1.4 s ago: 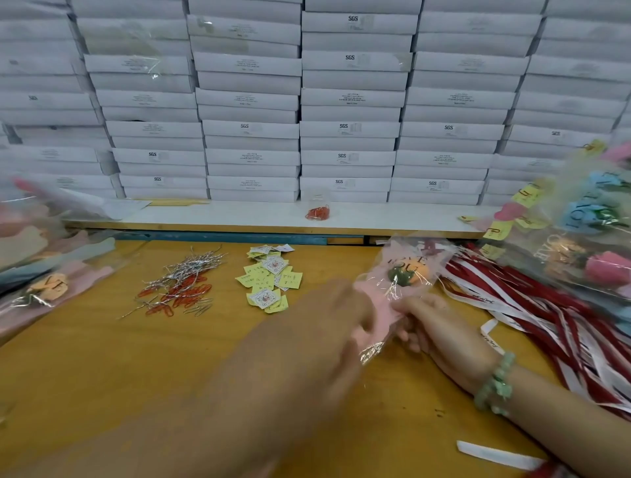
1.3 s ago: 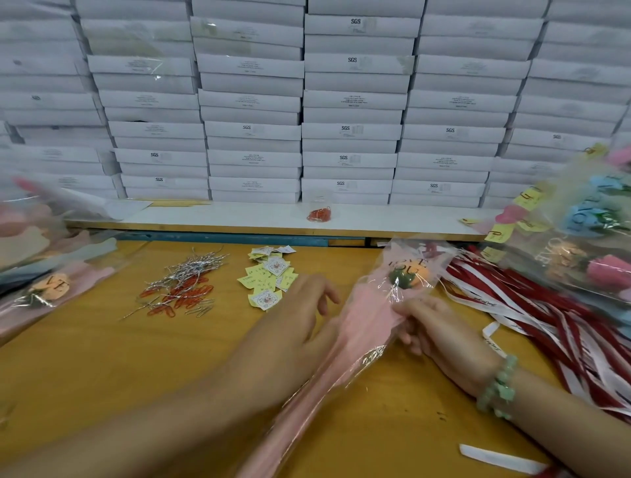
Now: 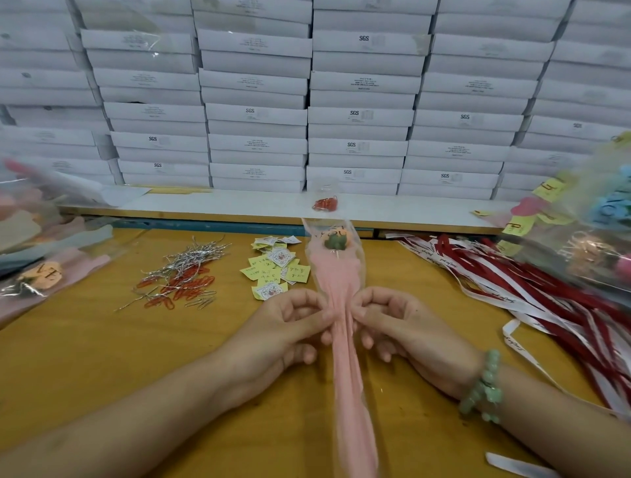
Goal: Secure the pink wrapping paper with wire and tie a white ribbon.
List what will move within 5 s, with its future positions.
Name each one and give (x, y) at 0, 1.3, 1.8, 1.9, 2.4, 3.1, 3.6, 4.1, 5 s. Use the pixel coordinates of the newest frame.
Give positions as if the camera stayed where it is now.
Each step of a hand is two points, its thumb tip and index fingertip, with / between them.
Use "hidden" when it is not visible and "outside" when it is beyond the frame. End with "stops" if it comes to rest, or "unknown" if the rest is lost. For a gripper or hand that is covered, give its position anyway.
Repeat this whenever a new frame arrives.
flower in pink wrapping and clear sleeve: (341, 325) (347, 327) (348, 322) (348, 323) (353, 324) (358, 327) (358, 328) (355, 331) (347, 331)
silver wire twist tie: hidden hidden hidden hidden hidden (167, 274) (245, 296) (365, 330) (348, 327)
left hand: (339, 322)/(336, 315) (345, 332)/(349, 319) (346, 327)/(324, 326) (346, 326)/(325, 325) (343, 307)/(320, 309) (165, 286)/(172, 284) (118, 243)/(128, 246) (353, 337)/(353, 337) (352, 340)/(351, 337)
right hand: (349, 311)/(345, 313) (347, 328)/(335, 313) (352, 327)/(336, 294) (352, 326)/(336, 295) (356, 333)/(346, 305) (361, 334)/(350, 303) (362, 332)/(350, 303) (360, 334)/(352, 307) (354, 332)/(338, 309)

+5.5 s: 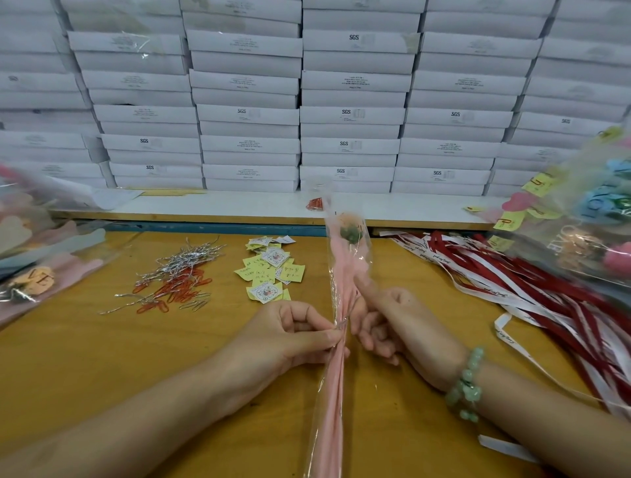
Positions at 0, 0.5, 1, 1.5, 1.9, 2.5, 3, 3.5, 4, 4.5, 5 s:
flower in pink wrapping and clear sleeve: (340, 327) (337, 327) (340, 329) (344, 324) (344, 325) (331, 327) (324, 325) (322, 323) stops
left hand: (344, 340)/(345, 337) (336, 333)/(338, 329) (344, 334)/(342, 332) (339, 329)/(342, 321) (338, 331)/(346, 323) (339, 327)/(346, 335) (332, 317)/(338, 335) (328, 316)/(334, 335) (331, 315)/(336, 329) (334, 319)/(335, 322) (346, 325)/(329, 321)
right hand: (353, 277)/(350, 330) (346, 324)/(343, 337) (348, 335)/(330, 316) (353, 326)/(337, 311) (350, 328)/(340, 318) (339, 328)/(336, 333) (342, 313)/(337, 321) (336, 340)/(337, 329) (339, 332)/(337, 333) (333, 326)/(330, 327) (329, 319)/(331, 326)

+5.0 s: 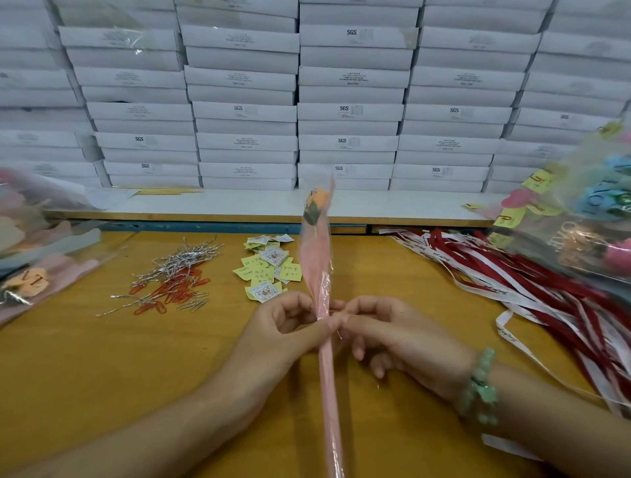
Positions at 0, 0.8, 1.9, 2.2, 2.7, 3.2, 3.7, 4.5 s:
flower in pink wrapping and clear sleeve: (323, 320) (333, 350) (330, 348) (339, 359) (329, 365) (331, 362) (321, 359) (321, 374)
silver wire twist tie: (336, 327) (327, 380) (327, 373) (337, 384) (320, 387) (322, 382) (314, 375) (302, 401)
white printed ribbon: hidden hidden (410, 282) (437, 368) (448, 388) (445, 383) (370, 348) (367, 383)
white printed ribbon: hidden (425, 272) (425, 272) (425, 272) (415, 261) (472, 262) (467, 268) (467, 268)
left hand: (348, 325)/(330, 320) (352, 333)/(338, 300) (345, 322)/(342, 295) (349, 333)/(348, 304) (352, 335)/(346, 324) (341, 325)/(336, 320) (336, 313)/(328, 316) (296, 329)/(268, 335)
right hand: (330, 319)/(332, 326) (340, 320)/(336, 313) (349, 325)/(352, 332) (344, 341)/(339, 347) (420, 280)/(401, 275) (473, 268)/(481, 281) (369, 358)/(378, 363) (398, 363)/(408, 388)

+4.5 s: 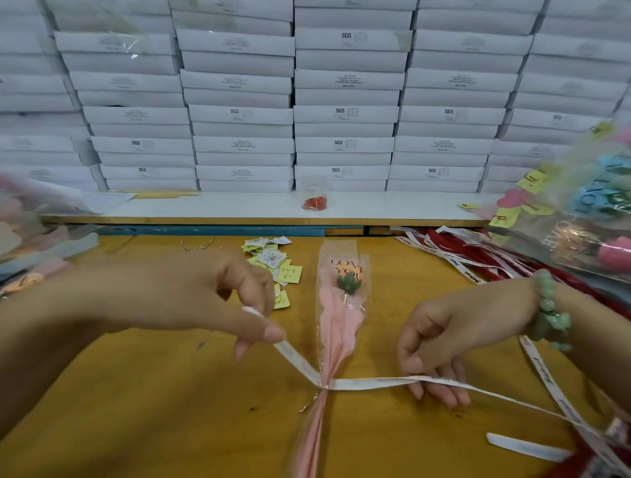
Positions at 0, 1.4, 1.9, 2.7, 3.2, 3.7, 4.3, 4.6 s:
white printed ribbon: (365, 383) (382, 343) (377, 323) (345, 354) (346, 304) (339, 341) (336, 332) (337, 331)
left hand: (294, 331)/(266, 337) (363, 360)/(380, 254) (375, 387)/(404, 310) (348, 299)/(376, 308) (342, 294)/(366, 290) (344, 324)/(350, 312) (341, 340)/(338, 322) (338, 337)/(333, 319)
right hand: (396, 363)/(406, 388) (396, 300)/(383, 320) (419, 254)/(367, 311) (359, 269)/(355, 312) (409, 224)/(418, 246) (344, 375)/(346, 372) (322, 347)/(336, 337) (333, 329)/(347, 325)

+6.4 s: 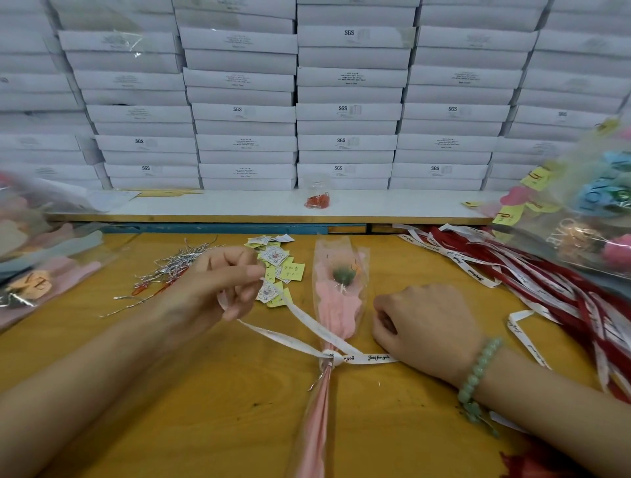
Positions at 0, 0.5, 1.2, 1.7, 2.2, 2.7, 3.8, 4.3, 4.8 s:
white printed ribbon: (330, 356) (330, 358) (329, 352) (321, 350) (320, 358) (330, 355) (333, 327) (331, 344) (323, 355)
left hand: (266, 279)/(235, 290) (321, 372)/(302, 355) (310, 327)/(316, 340) (316, 290)/(342, 295) (327, 321)/(321, 350) (348, 335)/(343, 349) (333, 319)/(345, 355) (337, 316)/(347, 359) (343, 335)/(340, 366)
right hand: (371, 308)/(399, 323) (354, 316)/(367, 329) (348, 361)/(358, 362) (345, 356)/(354, 357) (337, 354)/(348, 341) (345, 298)/(338, 310) (340, 307)/(339, 314) (367, 277)/(331, 284) (315, 348)/(316, 321)

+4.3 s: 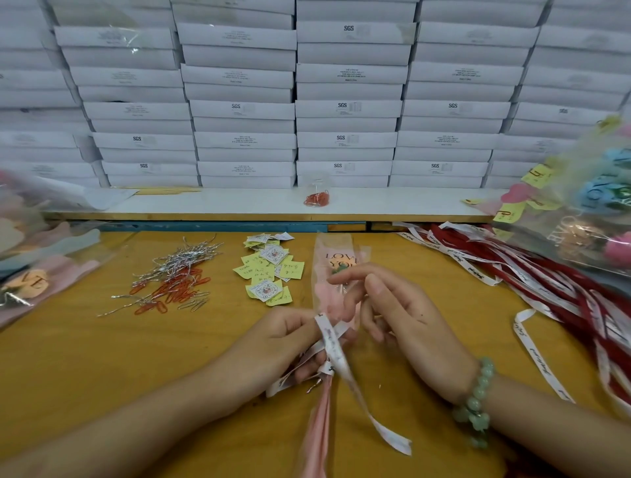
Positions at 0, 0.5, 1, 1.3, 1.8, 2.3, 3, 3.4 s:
white printed ribbon: (331, 343) (323, 354) (329, 355) (336, 352) (330, 349) (325, 342) (332, 336) (336, 342)
left hand: (337, 315)/(347, 358) (344, 334)/(340, 365) (347, 334)/(346, 358) (343, 329)/(345, 358) (338, 320)/(332, 352) (335, 312)/(338, 330) (334, 332)/(339, 321) (339, 341)/(339, 331)
right hand: (367, 275)/(331, 282) (315, 347)/(316, 320) (327, 332)/(329, 330) (335, 319)/(335, 318) (337, 320)/(335, 328) (339, 315)/(348, 329) (326, 339)/(344, 316) (339, 334)/(339, 316)

